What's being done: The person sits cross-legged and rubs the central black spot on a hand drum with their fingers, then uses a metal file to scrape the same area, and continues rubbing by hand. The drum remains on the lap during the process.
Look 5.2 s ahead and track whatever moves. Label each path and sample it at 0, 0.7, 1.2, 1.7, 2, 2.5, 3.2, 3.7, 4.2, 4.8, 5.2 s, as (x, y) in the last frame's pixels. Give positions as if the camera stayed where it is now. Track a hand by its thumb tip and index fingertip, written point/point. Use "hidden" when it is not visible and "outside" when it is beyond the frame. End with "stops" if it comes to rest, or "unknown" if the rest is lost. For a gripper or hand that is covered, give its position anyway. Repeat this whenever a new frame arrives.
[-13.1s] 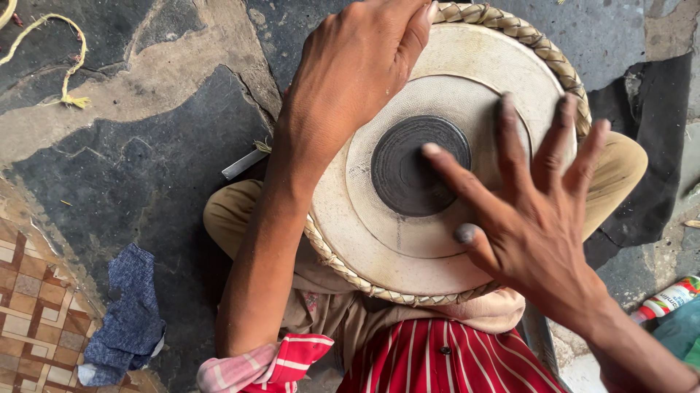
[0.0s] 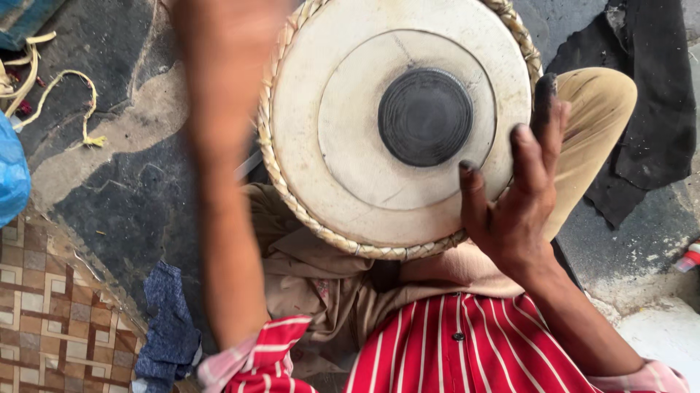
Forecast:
flat metal file: (249, 165) (236, 181) (331, 210) (469, 250) (471, 252) (474, 259) (470, 247) (481, 255) (489, 263) (492, 256) (493, 282)
left hand: outside (279, 106)/(258, 92) (97, 159)/(121, 164) (446, 280)/(407, 274) (446, 273)/(412, 273) (451, 280)/(413, 276) (452, 269)/(416, 267) (463, 274)/(425, 270) (471, 279)/(434, 275) (477, 278)/(431, 274) (495, 298)/(440, 284)
right hand: (470, 165)/(521, 129) (468, 170)/(519, 141) (510, 226)/(475, 170) (502, 278)/(454, 236) (509, 280)/(478, 252) (509, 290)/(453, 266) (480, 259)/(456, 241) (476, 268)/(460, 226) (490, 272)/(466, 218) (491, 263)/(483, 247) (506, 293)/(501, 237)

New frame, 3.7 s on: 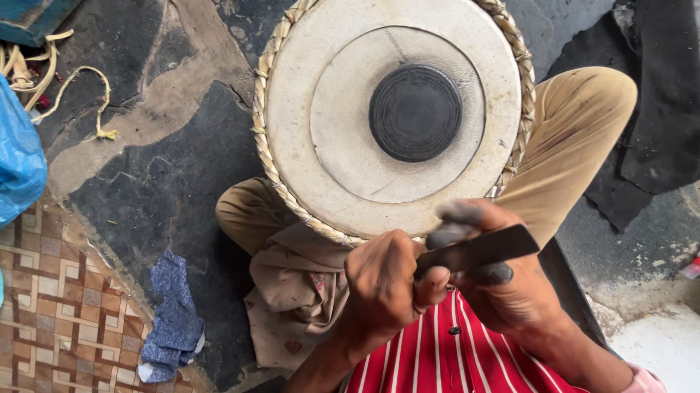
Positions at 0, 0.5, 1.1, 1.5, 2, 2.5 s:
flat metal file: (474, 251) (481, 259) (484, 252) (483, 277) (473, 270) (221, 188)
left hand: (447, 267)/(413, 262) (454, 272)/(421, 268) (459, 270)/(417, 267) (478, 291)/(425, 276) (469, 278)/(418, 272) (218, 202)/(207, 217)
right hand: (464, 263)/(452, 221) (475, 266)/(456, 213) (477, 258)/(471, 242) (487, 286)/(484, 231) (518, 264)/(501, 235) (647, 132)/(647, 116)

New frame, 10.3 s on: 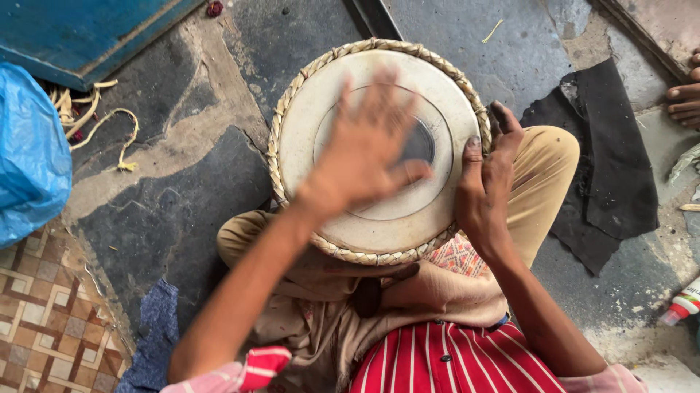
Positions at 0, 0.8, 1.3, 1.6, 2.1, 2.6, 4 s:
left hand: (437, 170)/(420, 83) (412, 171)/(408, 102) (404, 174)/(403, 109) (432, 215)/(422, 138) (423, 236)/(428, 154) (400, 186)/(397, 123) (394, 189)/(401, 128)
right hand: (476, 143)/(498, 107) (479, 158)/(494, 122) (479, 157)/(495, 122) (478, 157)/(495, 120) (481, 156)/(494, 121) (560, 204)/(590, 193) unknown

